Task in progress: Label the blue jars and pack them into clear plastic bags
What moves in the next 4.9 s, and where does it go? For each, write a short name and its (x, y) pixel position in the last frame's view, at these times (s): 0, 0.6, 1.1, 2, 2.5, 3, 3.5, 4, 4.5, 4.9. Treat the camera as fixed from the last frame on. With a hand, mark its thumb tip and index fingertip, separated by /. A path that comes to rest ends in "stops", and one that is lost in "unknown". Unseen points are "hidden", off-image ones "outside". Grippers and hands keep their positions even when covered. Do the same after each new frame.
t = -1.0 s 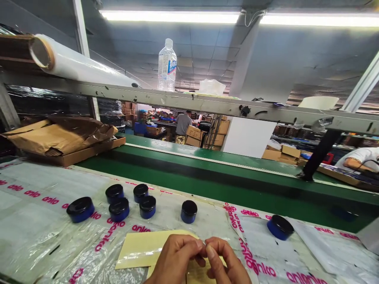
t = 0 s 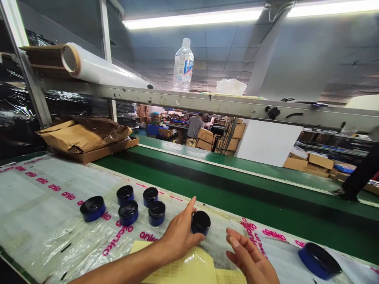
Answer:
blue jar with black lid: (200, 223) (206, 225) (206, 226) (206, 224) (206, 223) (206, 225) (210, 229) (211, 231) (214, 231) (215, 232)
left hand: (200, 240)/(195, 198) (212, 245)/(208, 204) (203, 242)/(207, 201) (210, 233)/(212, 207) (212, 230)/(212, 213) (204, 239)/(201, 195) (199, 237)/(210, 202) (194, 238)/(213, 207) (196, 236)/(218, 209) (198, 236)/(220, 210)
right hand: (233, 232)/(227, 231) (223, 228)/(220, 228) (226, 226)/(221, 224) (220, 229)/(218, 234) (218, 229)/(217, 234) (224, 229)/(222, 225) (222, 230)/(217, 231) (220, 232)/(218, 240) stops

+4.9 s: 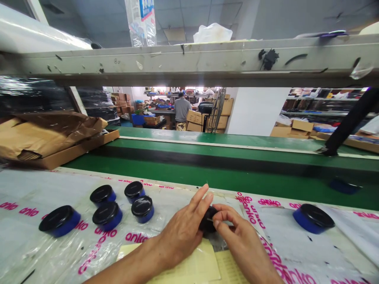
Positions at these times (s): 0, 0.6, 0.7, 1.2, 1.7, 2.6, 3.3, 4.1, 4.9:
blue jar with black lid: (208, 220) (208, 220) (208, 220) (208, 220) (208, 219) (209, 220) (206, 218) (206, 219) (199, 208)
left hand: (191, 227)/(211, 196) (191, 227)/(212, 197) (192, 227)/(212, 197) (191, 227)/(211, 196) (191, 226)/(212, 196) (195, 229)/(212, 196) (205, 215)/(201, 185) (202, 212)/(201, 186) (187, 193)/(186, 174)
right hand: (215, 218)/(215, 229) (214, 218)/(213, 228) (213, 218)/(213, 228) (213, 218)/(213, 228) (214, 218)/(212, 228) (215, 219)/(213, 226) (216, 216)/(210, 219) (214, 212)/(211, 210) (200, 219)/(199, 202)

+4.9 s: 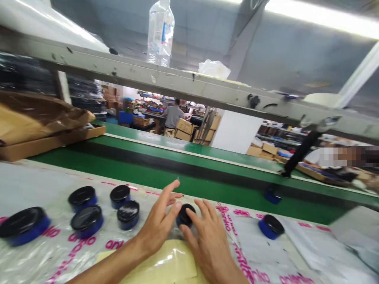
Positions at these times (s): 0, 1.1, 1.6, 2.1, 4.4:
blue jar with black lid: (274, 196) (269, 186) (209, 219) (187, 245) (196, 212)
right hand: (188, 226)/(188, 210) (263, 187)/(266, 182) (216, 229)/(211, 194) (210, 209)/(207, 198) (201, 219)/(194, 228)

